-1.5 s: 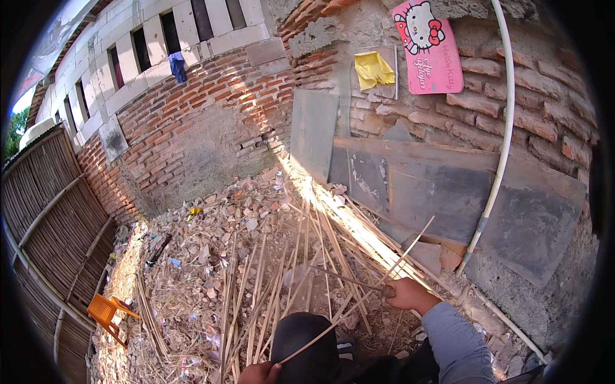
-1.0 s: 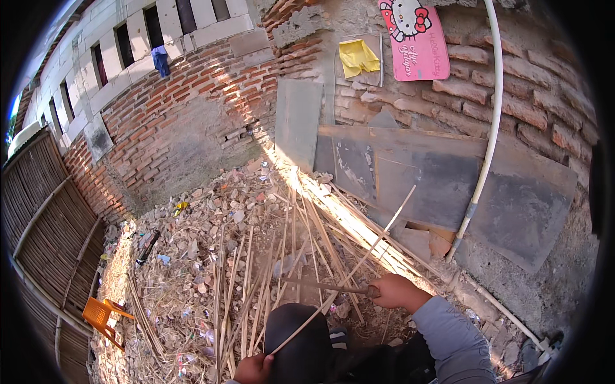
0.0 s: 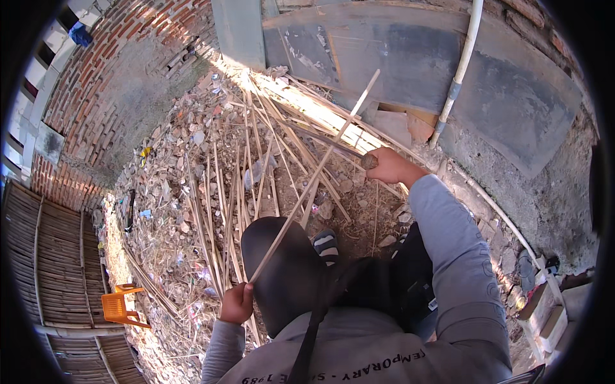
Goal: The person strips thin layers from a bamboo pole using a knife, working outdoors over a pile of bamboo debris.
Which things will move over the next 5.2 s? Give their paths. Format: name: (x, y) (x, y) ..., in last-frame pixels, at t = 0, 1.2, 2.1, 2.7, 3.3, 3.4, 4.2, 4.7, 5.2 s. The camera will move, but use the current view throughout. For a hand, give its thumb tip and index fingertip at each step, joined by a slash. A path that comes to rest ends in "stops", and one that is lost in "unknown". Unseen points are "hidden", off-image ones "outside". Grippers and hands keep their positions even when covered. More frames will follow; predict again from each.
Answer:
long knife with wooden handle: (332, 145) (324, 158) (309, 170) (303, 185) (307, 176) (314, 163) (302, 179) (315, 157) (302, 166)
long thin bamboo strip: (315, 176) (322, 191) (317, 179) (315, 182) (321, 194) (321, 193) (319, 185) (314, 185) (307, 182)
right hand: (363, 173)/(364, 166) (365, 183)/(365, 173) (360, 179)/(361, 166) (356, 194)/(356, 183) (355, 192)/(355, 180) (358, 186)/(358, 174) (351, 196)/(353, 185) (358, 182)/(358, 174) (350, 188)/(351, 180)

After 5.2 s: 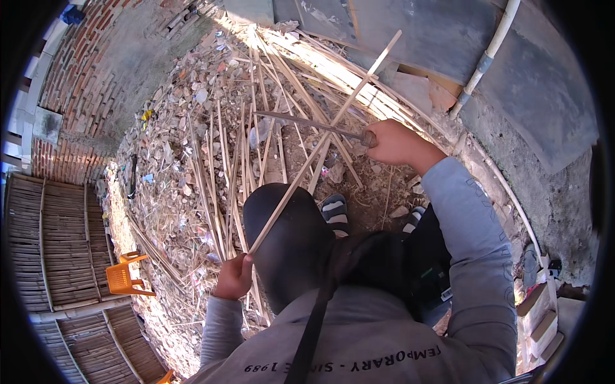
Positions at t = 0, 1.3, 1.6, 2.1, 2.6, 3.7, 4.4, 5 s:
long knife with wooden handle: (317, 125) (298, 172) (311, 136) (327, 110) (334, 70) (324, 106) (346, 103) (343, 97)
long thin bamboo strip: (322, 142) (323, 144) (318, 144) (316, 146) (333, 154) (322, 150) (320, 158) (319, 155)
left hand: (250, 255)/(248, 268) (252, 265)/(250, 276) (253, 263)/(253, 274) (248, 268)/(251, 283) (251, 276)/(250, 284) (260, 267)/(257, 277) stops
right hand: (370, 153)/(372, 145) (362, 163)/(362, 154) (372, 156)/(370, 145) (374, 143)/(378, 126) (354, 137)/(354, 132) (369, 145)/(372, 132) (378, 140)/(380, 130) (380, 134)/(380, 119)

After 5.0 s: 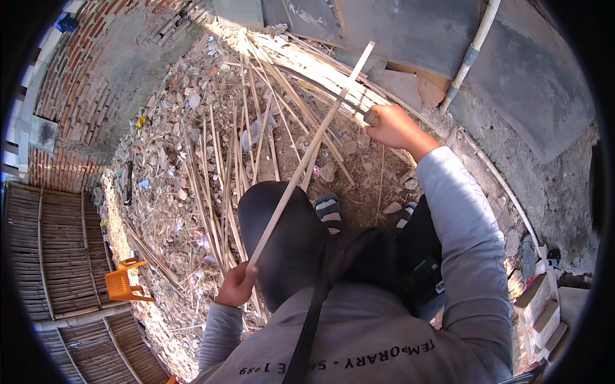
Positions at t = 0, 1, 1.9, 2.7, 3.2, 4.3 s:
long knife with wooden handle: (332, 94) (314, 124) (319, 113) (330, 108) (329, 103) (318, 131)
long thin bamboo strip: (309, 153) (313, 156) (316, 157) (317, 163) (316, 157) (319, 148)
left hand: (256, 266)/(254, 278) (253, 263)/(249, 274) (252, 261)/(248, 273) (251, 263)/(244, 272) (254, 267)/(247, 266) (257, 261)/(252, 267)
right hand: (369, 129)/(369, 115) (359, 149)/(360, 139) (363, 144)/(363, 131) (375, 134)/(375, 123) (379, 122)/(385, 107) (364, 145)/(362, 131)

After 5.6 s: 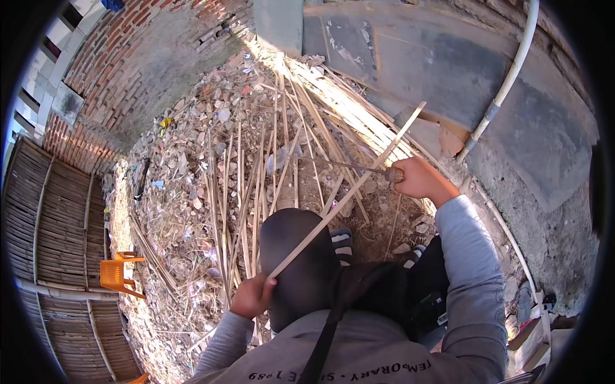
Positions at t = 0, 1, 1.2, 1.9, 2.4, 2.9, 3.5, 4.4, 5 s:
long knife with wooden handle: (351, 166) (332, 170) (364, 147) (350, 157) (360, 149) (372, 140) (334, 170) (330, 181) (359, 156)
long thin bamboo strip: (352, 191) (344, 189) (345, 191) (346, 193) (344, 198) (345, 196) (346, 189) (335, 188) (340, 195)
right hand: (398, 188)/(395, 178) (390, 188)/(389, 176) (395, 179)/(394, 168) (401, 179)/(401, 166) (402, 178)/(402, 167) (405, 175)/(404, 164) (395, 183)/(395, 173) (387, 193)/(388, 180) (400, 184)/(397, 170)

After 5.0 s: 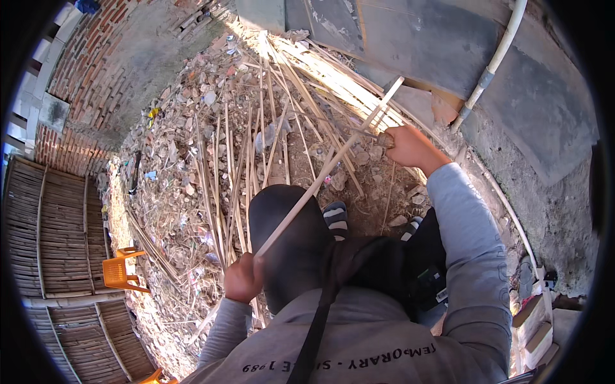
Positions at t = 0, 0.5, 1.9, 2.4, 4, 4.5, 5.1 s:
long knife with wooden handle: (346, 126) (357, 120) (343, 121) (330, 135) (321, 148) (322, 155) (333, 140)
long thin bamboo strip: (329, 168) (334, 169) (330, 166) (327, 164) (328, 166) (339, 177) (343, 174)
right hand: (391, 153)/(388, 139) (394, 152)/(392, 140) (378, 157)/(377, 146) (376, 162)/(374, 151) (384, 164)/(379, 152) (385, 165)/(378, 152) (385, 160)/(382, 148)

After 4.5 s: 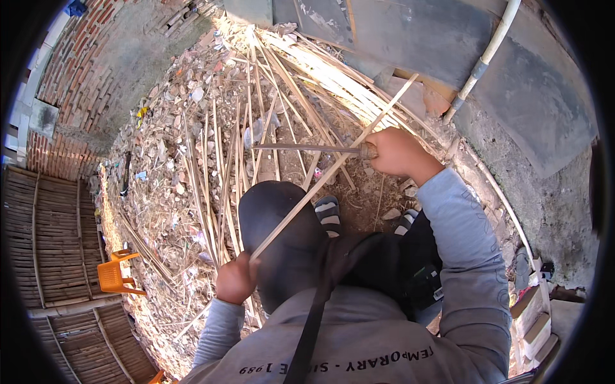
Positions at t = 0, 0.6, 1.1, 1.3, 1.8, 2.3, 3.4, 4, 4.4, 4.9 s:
long knife with wooden handle: (315, 148) (327, 132) (304, 159) (345, 104) (331, 114) (330, 119) (333, 110) (347, 105) (315, 138) (312, 139)
long thin bamboo strip: (333, 170) (337, 168) (317, 149) (322, 149) (328, 147) (328, 149) (327, 156) stops
right hand: (380, 158)/(374, 145) (381, 153)/(378, 140) (371, 157)/(369, 145) (384, 139)/(382, 129) (382, 144)/(382, 131) (383, 146)/(384, 137) (378, 148)/(375, 133) (386, 139)/(386, 129) (375, 156)/(372, 143) (372, 154)/(370, 142)

